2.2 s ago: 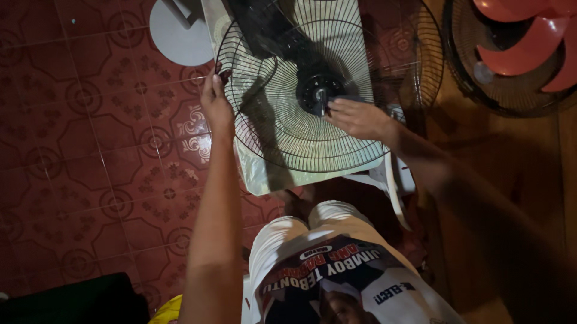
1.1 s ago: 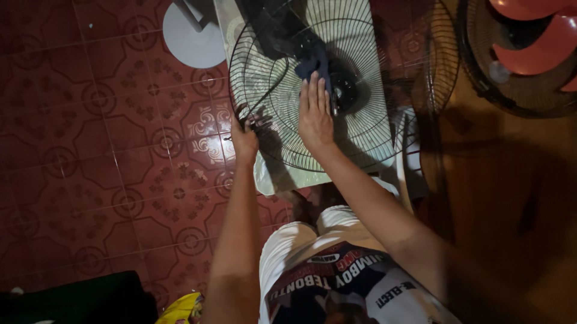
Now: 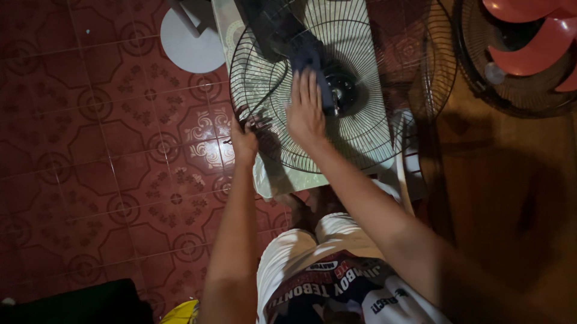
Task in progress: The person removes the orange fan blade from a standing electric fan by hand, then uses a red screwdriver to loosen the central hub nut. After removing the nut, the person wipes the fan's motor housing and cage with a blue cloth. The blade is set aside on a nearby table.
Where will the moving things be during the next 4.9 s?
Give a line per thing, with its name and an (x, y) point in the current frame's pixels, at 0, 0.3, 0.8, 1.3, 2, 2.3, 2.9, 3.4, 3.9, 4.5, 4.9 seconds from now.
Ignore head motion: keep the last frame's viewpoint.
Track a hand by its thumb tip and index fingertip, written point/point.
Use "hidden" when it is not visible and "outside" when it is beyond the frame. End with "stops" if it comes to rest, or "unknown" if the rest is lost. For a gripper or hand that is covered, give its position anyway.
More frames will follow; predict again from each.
blue cloth: (309, 63) (307, 42) (306, 35) (306, 38) (297, 40) (304, 62) (274, 64) (257, 78) (293, 98) (284, 98) (265, 103)
right hand: (285, 105)/(298, 73) (282, 84)/(297, 51) (278, 80)/(295, 47) (280, 91)/(300, 55) (285, 102)/(293, 59) (299, 115)/(302, 78) (291, 112)/(277, 79) (295, 100)/(274, 86) (326, 101)/(310, 101) (314, 101)/(303, 100) (294, 109)/(285, 107)

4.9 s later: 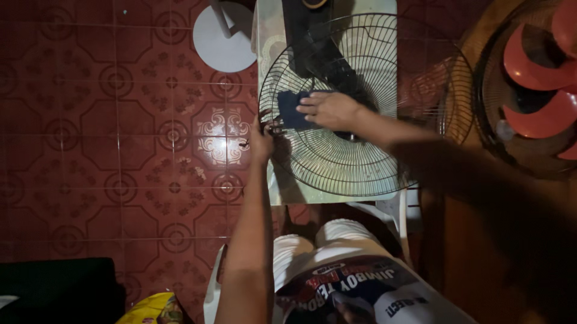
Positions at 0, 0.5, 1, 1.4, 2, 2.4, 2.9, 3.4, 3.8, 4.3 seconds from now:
blue cloth: (292, 110) (290, 127) (323, 121) (324, 116) (326, 119) (326, 123) (314, 138) (311, 152) (334, 139) (335, 134)
right hand: (318, 120)/(309, 117) (298, 153)/(289, 141) (332, 136)/(330, 116) (321, 136)/(321, 110) (318, 140)/(322, 117) (315, 140)/(325, 118) (307, 154)/(317, 130) (302, 168)/(313, 144) (317, 159)/(333, 139) (320, 150)/(340, 131)

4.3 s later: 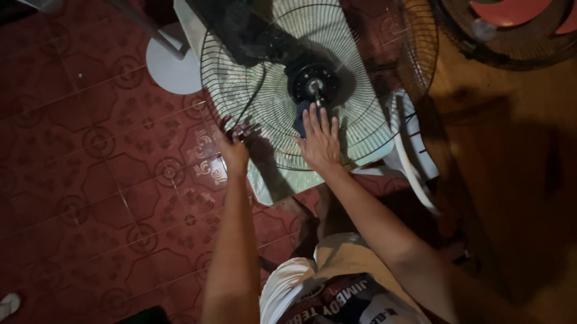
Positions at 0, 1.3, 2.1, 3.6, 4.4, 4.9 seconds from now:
blue cloth: (305, 116) (325, 124) (336, 136) (331, 113) (328, 118) hidden
black fan body with wire cage: (311, 74) (302, 78) (305, 78) (307, 76) (303, 79) (299, 78)
left hand: (236, 133)/(228, 121) (252, 157)/(227, 141) (254, 150)/(227, 140) (259, 152)/(233, 140) (256, 154)/(231, 142) (255, 154)/(229, 144)
right hand: (296, 139)/(308, 111) (314, 144)/(320, 119) (322, 151)/(336, 127) (314, 120)/(337, 103) (321, 120)/(343, 103) (322, 107)/(340, 89)

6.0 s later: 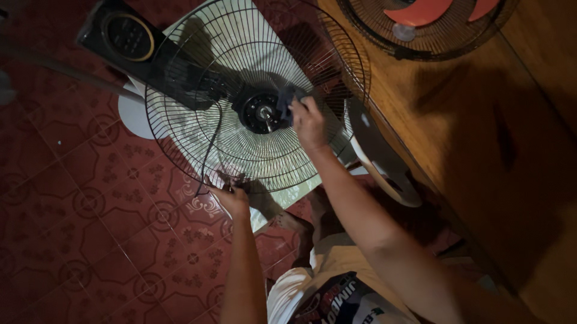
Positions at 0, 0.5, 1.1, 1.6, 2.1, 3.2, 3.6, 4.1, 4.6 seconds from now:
blue cloth: (288, 101) (285, 101) (289, 98) (283, 101) (282, 94) (302, 36) (293, 53) (283, 38) (276, 54)
left hand: (235, 186)/(205, 182) (238, 186)/(210, 183) (237, 184)/(209, 183) (241, 188)/(213, 184) (241, 187)/(212, 187) (209, 90)/(167, 62) (194, 85)/(169, 60) (193, 92)/(171, 63) (192, 93)/(173, 64)
right hand: (299, 106)/(295, 100) (293, 116)/(288, 100) (296, 104)/(294, 91) (297, 105)/(284, 89) (284, 104)/(276, 87) (311, 40)/(306, 27) (298, 61)/(293, 53) (292, 44)/(288, 28) (285, 72)/(274, 59)

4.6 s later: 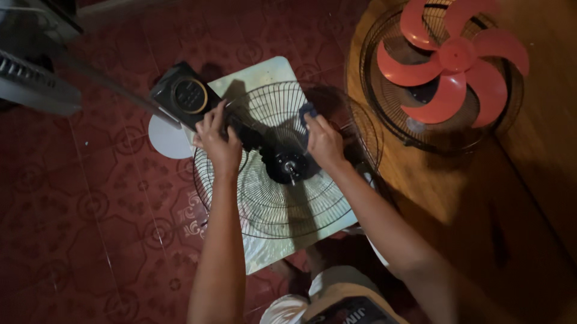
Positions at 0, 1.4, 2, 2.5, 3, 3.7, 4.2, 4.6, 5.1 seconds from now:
blue cloth: (308, 114) (284, 115) (271, 109) (259, 100) (262, 120) (240, 111) (245, 123) (251, 128) (239, 124)
left hand: (231, 128)/(225, 103) (227, 129)/(226, 109) (226, 128)/(224, 109) (213, 145)/(195, 131) (213, 173)/(208, 160) (211, 174)/(206, 160) (214, 173)/(210, 160) stops
right hand: (311, 130)/(306, 118) (293, 134)/(285, 114) (280, 125)/(272, 108) (274, 116)/(258, 100) (277, 130)/(262, 118) (258, 126)/(238, 114) (259, 134)/(244, 125) (265, 141)/(245, 130) (253, 142)/(234, 132)

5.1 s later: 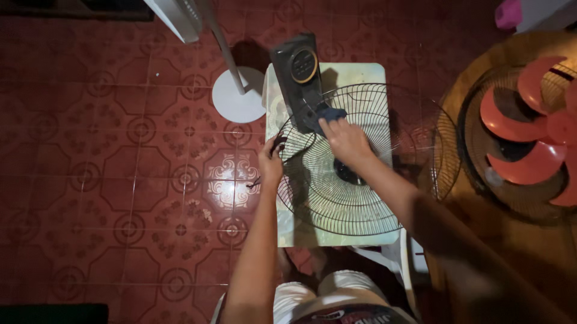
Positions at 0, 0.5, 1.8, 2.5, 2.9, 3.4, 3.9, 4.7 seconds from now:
blue cloth: (330, 116) (330, 116) (319, 120) (320, 140) (310, 123) (307, 127) (324, 141) (318, 153)
black fan body with wire cage: (351, 157) (351, 159) (353, 158) (356, 157) (360, 154) (359, 151) (363, 152) (358, 155)
left hand: (278, 149)/(281, 137) (277, 151)/(280, 136) (279, 150)/(281, 135) (282, 148)/(284, 137) (280, 146)/(288, 145) (279, 147)/(285, 145) (279, 148)/(287, 146) (275, 152)/(286, 151)
right hand: (334, 137)/(322, 121) (337, 130)/(325, 116) (330, 134)/(317, 124) (329, 149)/(318, 138) (319, 138)/(308, 126) (303, 148)/(297, 132) (321, 157)/(320, 139) (305, 168)/(313, 147)

